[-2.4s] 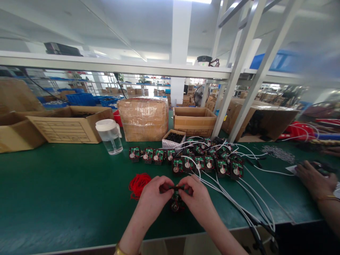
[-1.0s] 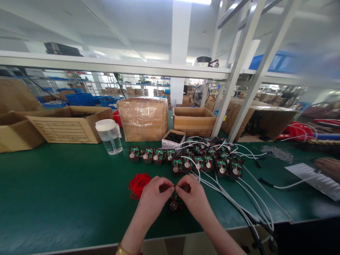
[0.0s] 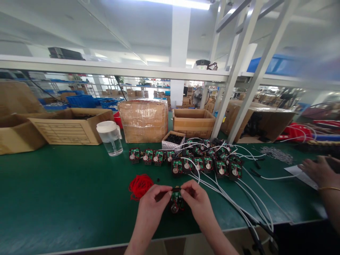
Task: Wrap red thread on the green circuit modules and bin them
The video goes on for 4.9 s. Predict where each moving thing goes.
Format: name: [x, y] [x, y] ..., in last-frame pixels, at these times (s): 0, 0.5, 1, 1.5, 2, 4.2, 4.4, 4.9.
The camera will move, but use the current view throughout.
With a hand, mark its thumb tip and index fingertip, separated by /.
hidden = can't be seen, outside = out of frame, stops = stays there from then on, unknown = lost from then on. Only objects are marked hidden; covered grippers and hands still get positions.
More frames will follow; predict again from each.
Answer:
small black plastic piece: hidden hidden hidden hidden hidden hidden [190, 189] [197, 209]
left hand: [170, 191]/[172, 191] [170, 195]/[172, 189] [169, 202]/[171, 189] [168, 211]/[169, 192] [173, 210]/[170, 191] [169, 209]/[170, 193] stops
right hand: [182, 191]/[181, 191] [183, 193]/[181, 190] [186, 198]/[184, 192] [187, 210]/[184, 200] [184, 210]/[183, 199] [178, 153]/[177, 154] [191, 187]/[189, 184] [200, 210]/[195, 198]

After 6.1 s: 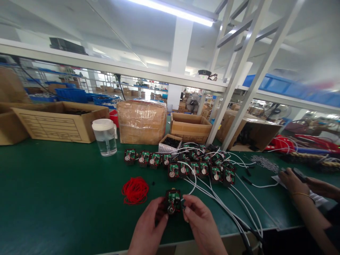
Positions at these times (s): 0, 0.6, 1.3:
small black plastic piece: [183, 203] [181, 205] [176, 202]
right hand: [186, 209]/[185, 198] [183, 205]/[181, 204] [176, 205]/[177, 205]

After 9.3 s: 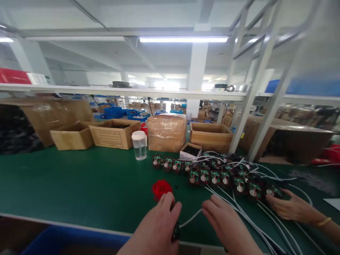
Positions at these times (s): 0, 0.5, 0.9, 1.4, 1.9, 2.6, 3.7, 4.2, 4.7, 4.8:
green circuit module with white cable: [175, 225] [192, 203] [192, 203] [198, 196] [198, 195] [195, 196] [196, 192] stops
single red thread loop: hidden hidden hidden hidden hidden hidden [157, 196] [165, 182] [169, 187] [165, 189]
left hand: [170, 238]/[183, 211] [187, 217]/[193, 187] [186, 214]/[194, 192] [192, 208]/[197, 187] [192, 205]/[198, 188] [163, 201]/[159, 192] [155, 202]/[158, 203] unknown
right hand: [206, 210]/[203, 216] [212, 197]/[210, 198] [266, 187]/[258, 189] [209, 197]/[202, 193] [202, 200]/[195, 194] [202, 201]/[196, 189] [160, 199]/[156, 198] [170, 181]/[167, 183] [171, 184]/[170, 186] [167, 186]/[167, 187]

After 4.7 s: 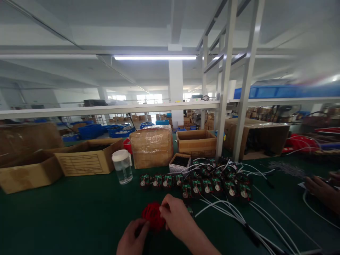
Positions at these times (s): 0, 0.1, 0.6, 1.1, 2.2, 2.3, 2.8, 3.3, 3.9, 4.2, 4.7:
single red thread loop: [160, 212] [156, 216] [154, 204] [159, 202] [168, 192] [170, 193] [165, 197] [165, 200] [167, 197] [167, 209] [181, 210]
right hand: [162, 208]/[161, 210] [157, 212]/[157, 213] [153, 191]/[156, 196] [159, 192]/[161, 195] [172, 176]/[174, 182] [172, 180]/[173, 184] [168, 186]/[167, 191] [165, 191]/[164, 195] [167, 186]/[170, 190] [168, 201]/[170, 205] [186, 207]/[180, 210]

